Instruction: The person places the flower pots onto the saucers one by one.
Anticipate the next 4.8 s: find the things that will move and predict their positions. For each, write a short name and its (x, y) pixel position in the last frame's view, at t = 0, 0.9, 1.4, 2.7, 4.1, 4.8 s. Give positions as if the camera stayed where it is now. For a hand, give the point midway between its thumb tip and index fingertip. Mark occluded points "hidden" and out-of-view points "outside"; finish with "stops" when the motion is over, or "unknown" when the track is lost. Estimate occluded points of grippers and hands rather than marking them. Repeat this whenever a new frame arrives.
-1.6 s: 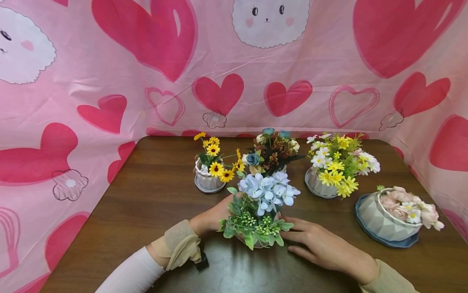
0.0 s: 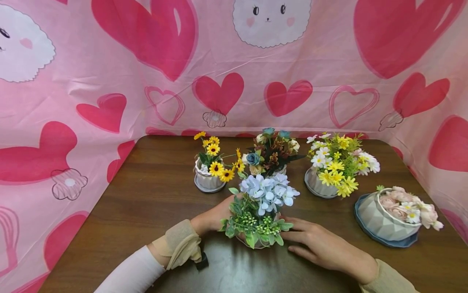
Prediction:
left hand: (256, 214) (256, 218) (257, 217) (255, 217) (230, 211) (234, 217)

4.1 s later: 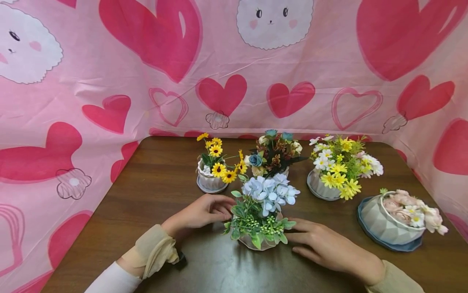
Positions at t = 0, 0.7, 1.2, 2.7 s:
pot of pale blue hydrangeas and greenery: (261, 216) (261, 216) (263, 217) (274, 222)
pale pink faceted saucer: (260, 245) (259, 245) (261, 245) (272, 252)
left hand: (232, 213) (236, 218) (237, 221) (243, 225)
right hand: (286, 248) (286, 246) (287, 246) (301, 251)

